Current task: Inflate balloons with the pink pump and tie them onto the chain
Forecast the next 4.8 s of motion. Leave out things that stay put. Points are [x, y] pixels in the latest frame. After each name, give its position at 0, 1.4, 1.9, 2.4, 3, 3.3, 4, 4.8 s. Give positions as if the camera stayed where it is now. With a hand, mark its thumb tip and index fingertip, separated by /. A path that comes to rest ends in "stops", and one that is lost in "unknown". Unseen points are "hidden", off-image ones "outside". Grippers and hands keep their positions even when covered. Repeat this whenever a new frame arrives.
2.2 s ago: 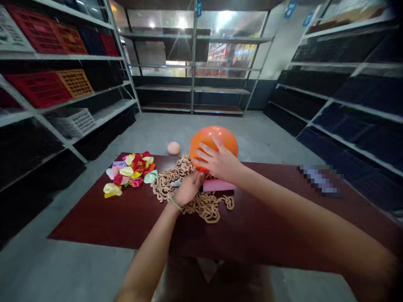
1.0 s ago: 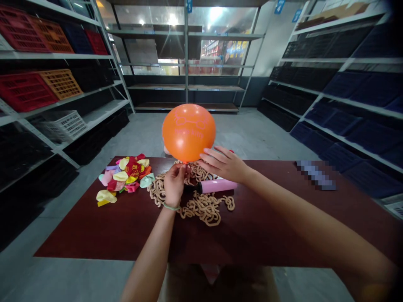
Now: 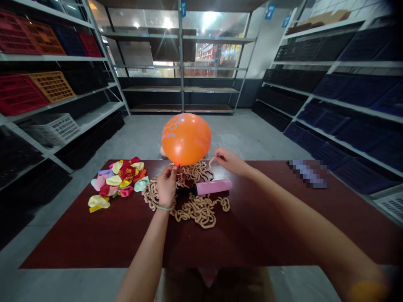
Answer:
orange printed balloon: [186, 139] [207, 156] [205, 155] [206, 156] [199, 151] [200, 157] [221, 168] [226, 171]
tan chain link: [212, 163] [183, 163] [182, 165] [182, 165] [181, 166] [188, 166] [214, 164] [215, 181]
left hand: [177, 167]/[179, 169] [184, 170]/[186, 168] [183, 169]/[186, 171] [180, 167]/[182, 169] [179, 166]/[181, 169] [182, 168]/[185, 170] [207, 175]/[209, 165] [212, 181]/[214, 181]
right hand: [216, 159]/[215, 159] [186, 159]/[185, 159] [187, 161]/[186, 162] [185, 167]/[186, 169] [187, 172]/[187, 171] [194, 171]/[196, 173] [223, 164]/[218, 164] [229, 172]/[220, 172]

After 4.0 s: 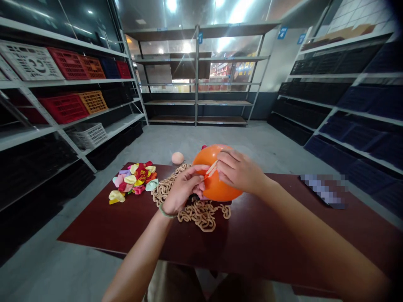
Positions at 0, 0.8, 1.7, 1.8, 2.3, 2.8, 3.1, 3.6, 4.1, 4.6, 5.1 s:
orange printed balloon: [218, 173] [221, 175] [217, 171] [215, 172] [210, 172] [216, 175] [221, 180] [224, 183] [221, 178] [218, 175] [218, 176]
tan chain link: [212, 169] [211, 183] [213, 180] [215, 181] [212, 183] [207, 184] [207, 190] [205, 191] [207, 188] [206, 186] [203, 190]
left hand: [205, 177]/[208, 169] [208, 182]/[211, 183] [210, 179]/[212, 177] [211, 184]/[214, 181] [216, 193]/[213, 197] [203, 180]/[202, 190] [210, 192]/[207, 200] [215, 205]/[210, 211] [209, 188]/[211, 199] [204, 189]/[207, 195] [205, 189]/[202, 193]
right hand: [219, 169]/[217, 169] [223, 176]/[217, 176] [218, 180]/[218, 185] [220, 177]/[221, 183] [215, 179]/[215, 185] [218, 184]/[214, 186] [212, 183]/[210, 186] [203, 188]/[207, 188] [214, 184]/[213, 187] [215, 181]/[214, 183] [217, 192]/[214, 193]

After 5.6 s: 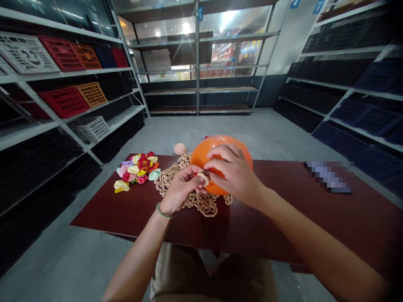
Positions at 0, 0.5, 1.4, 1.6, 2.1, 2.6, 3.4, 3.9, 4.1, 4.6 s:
orange printed balloon: [222, 164] [215, 156] [203, 150] [209, 161] [216, 155] [215, 152] [214, 139] [229, 128] [243, 78] [226, 59]
tan chain link: [204, 177] [198, 173] [201, 174] [196, 173] [191, 173] [193, 171] [198, 165] [216, 170] hidden hidden
left hand: [206, 177]/[204, 179] [201, 168]/[198, 170] [203, 171]/[202, 170] [196, 168]/[198, 169] [191, 167]/[191, 173] [194, 168]/[194, 172] [187, 160]/[196, 168] [223, 169]/[221, 173] [219, 152]/[215, 140] [185, 153]/[187, 152]
right hand: [208, 170]/[207, 173] [204, 171]/[205, 174] [207, 169]/[210, 173] [210, 170]/[211, 174] [213, 175]/[210, 179] [217, 173]/[213, 178] [220, 171]/[246, 145] [222, 166]/[273, 135] [235, 133]/[276, 101] [231, 139]/[228, 132]

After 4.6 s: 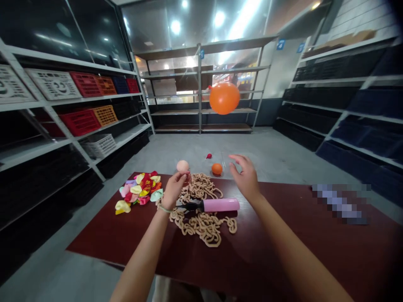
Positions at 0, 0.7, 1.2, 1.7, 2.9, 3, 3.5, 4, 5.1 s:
pale green balloon: [156, 195] [156, 195] [159, 190] [196, 189] [194, 188] [192, 189] [169, 185] [158, 186] [166, 185]
pink hand pump: [217, 205] [217, 205] [217, 205] [217, 205] [217, 205] [217, 205] [211, 206] [207, 205] [202, 203]
left hand: [188, 175]/[189, 174] [144, 195]/[148, 194] [149, 195]/[151, 192] [195, 189]/[195, 187] [198, 196]/[207, 195] [196, 194]/[202, 194] [177, 185]/[174, 181] [169, 184]/[163, 180] [171, 173]/[176, 179]
right hand: [231, 164]/[228, 157] [161, 191]/[158, 190] [164, 185]/[164, 186] [205, 185]/[205, 184] [210, 201]/[206, 199] [206, 204]/[203, 201] [215, 211]/[209, 198] [210, 211]/[204, 195] [205, 210]/[203, 192]

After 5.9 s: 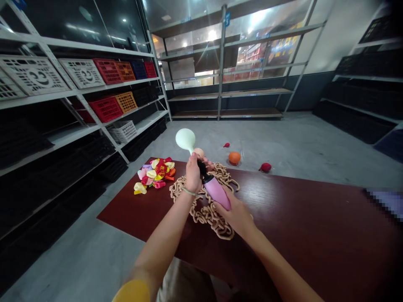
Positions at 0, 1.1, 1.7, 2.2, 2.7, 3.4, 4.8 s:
pale green balloon: [185, 139] [160, 137] [167, 142] [181, 154] [188, 152] [187, 151] [160, 140]
pink hand pump: [216, 191] [208, 198] [207, 200] [206, 200] [211, 200] [212, 198] [210, 202]
left hand: [196, 151]/[200, 159] [170, 143]/[174, 149] [176, 150]/[178, 156] [187, 157]/[189, 164] [191, 160]/[194, 166] [189, 160]/[194, 167] [174, 147]/[180, 154]
right hand: [217, 201]/[220, 185] [212, 208]/[211, 191] [210, 210]/[208, 190] [210, 209]/[209, 190] [212, 207]/[210, 191] [214, 206]/[213, 188] [212, 209]/[209, 192]

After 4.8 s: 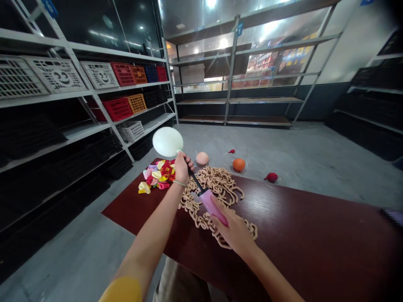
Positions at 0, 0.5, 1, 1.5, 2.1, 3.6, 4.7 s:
pale green balloon: [167, 142] [160, 144] [189, 152] [190, 153] [173, 144] [174, 155] [178, 166]
pink hand pump: [213, 207] [209, 208] [212, 206] [215, 209] [212, 210] [218, 202] [267, 214]
left hand: [181, 149]/[186, 157] [174, 147]/[179, 155] [188, 157]/[192, 165] [194, 162]/[197, 169] [185, 153]/[188, 161] [195, 163]/[198, 170] [197, 176]/[204, 181]
right hand: [214, 215]/[212, 197] [213, 217]/[209, 199] [214, 215]/[213, 197] [216, 213]/[216, 196] [213, 214]/[213, 198] [221, 211]/[221, 191] [270, 221]/[274, 210]

